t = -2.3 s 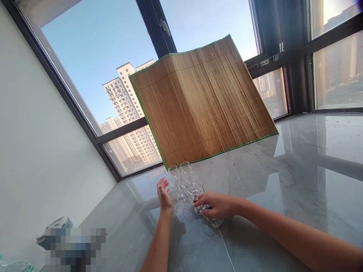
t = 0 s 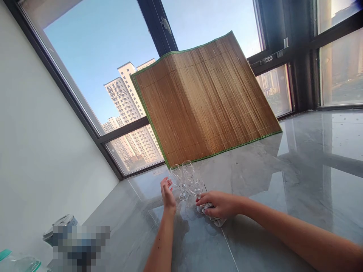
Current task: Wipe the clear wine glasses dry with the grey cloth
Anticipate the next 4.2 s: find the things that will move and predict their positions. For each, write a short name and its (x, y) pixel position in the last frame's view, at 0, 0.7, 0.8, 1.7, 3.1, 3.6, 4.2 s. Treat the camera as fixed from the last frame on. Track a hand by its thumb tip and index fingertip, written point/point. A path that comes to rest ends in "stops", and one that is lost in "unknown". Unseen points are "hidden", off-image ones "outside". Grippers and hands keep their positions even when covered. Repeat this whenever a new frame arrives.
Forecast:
left hand: (164, 181)/(168, 177) (164, 181)/(168, 177) (164, 181)/(168, 177) (165, 192)/(165, 190) (183, 186)/(179, 198) (189, 186)/(184, 196) (192, 187)/(186, 196)

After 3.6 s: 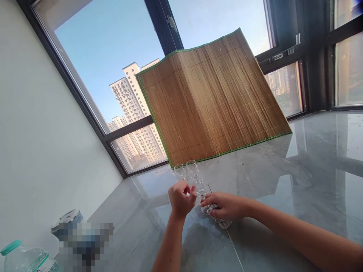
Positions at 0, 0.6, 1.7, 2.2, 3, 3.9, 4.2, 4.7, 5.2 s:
grey cloth: (220, 219) (221, 218) (218, 220) (226, 169) (229, 167) (233, 169) (236, 158) (223, 173) (236, 162)
clear wine glass: (204, 193) (204, 193) (202, 190) (182, 174) (213, 166) (225, 176) (220, 171) (217, 170) (232, 162)
left hand: (193, 185)/(189, 195) (196, 186)/(190, 195) (203, 188)/(197, 185) (185, 176)/(185, 171) (217, 171)/(204, 164) (222, 185)/(220, 169) (223, 178)/(211, 165) (222, 177)/(210, 169) (203, 177)/(203, 177)
right hand: (213, 214)/(202, 212) (212, 214)/(202, 211) (209, 212)/(198, 210) (222, 158)/(219, 162) (226, 166)/(226, 154) (240, 171)/(226, 161) (237, 155)/(234, 149) (221, 179)/(216, 166) (232, 167)/(233, 157)

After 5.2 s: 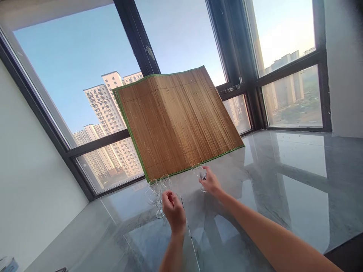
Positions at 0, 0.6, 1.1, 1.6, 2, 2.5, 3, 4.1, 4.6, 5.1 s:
grey cloth: (204, 175) (208, 175) (222, 161) (189, 183) (190, 182) (190, 182) (190, 182) (191, 185) (193, 189) (193, 189)
clear wine glass: (168, 193) (168, 197) (169, 195) (181, 188) (182, 188) stops
left hand: (173, 193)/(174, 194) (172, 197)/(164, 198) (175, 196)/(171, 195) (180, 198)/(180, 195) (181, 199)/(182, 197) (181, 199)/(183, 196) (181, 199)/(183, 196) (178, 199)/(177, 191) stops
right hand: (200, 181)/(201, 171) (206, 177)/(208, 167) (218, 163)/(224, 155) (188, 186)/(185, 174) (189, 186)/(187, 176) (188, 183)/(186, 177) (189, 183)/(186, 177) (190, 186)/(185, 175) (190, 185)/(184, 174) (192, 186)/(188, 172)

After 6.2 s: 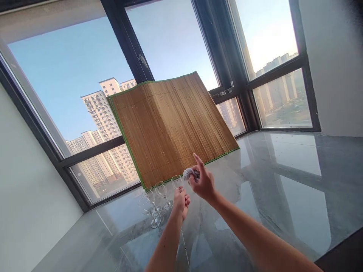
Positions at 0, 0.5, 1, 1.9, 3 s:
grey cloth: (191, 175) (178, 201) (159, 242) (189, 213) (177, 195)
clear wine glass: (150, 210) (150, 210) (150, 210) (150, 206) (170, 205)
right hand: (193, 175)/(194, 154) (182, 205)/(179, 176) (170, 248)/(159, 235) (189, 206)/(183, 196) (182, 194)/(173, 188)

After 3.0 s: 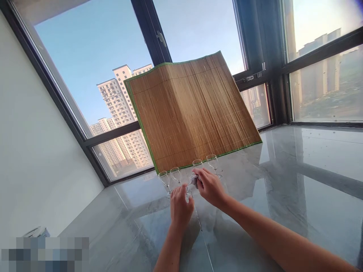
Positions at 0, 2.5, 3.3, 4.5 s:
grey cloth: (195, 181) (214, 156) (191, 193) (197, 190)
clear wine glass: (186, 189) (201, 170) (220, 178) (220, 178)
clear wine glass: (166, 181) (166, 181) (162, 187) (187, 188)
left hand: (187, 197)/(188, 185) (216, 187)/(215, 181) (166, 189)/(166, 187) (179, 193)/(184, 190)
right hand: (200, 180)/(191, 173) (216, 159)/(218, 149) (194, 192)/(185, 182) (193, 186)/(190, 174)

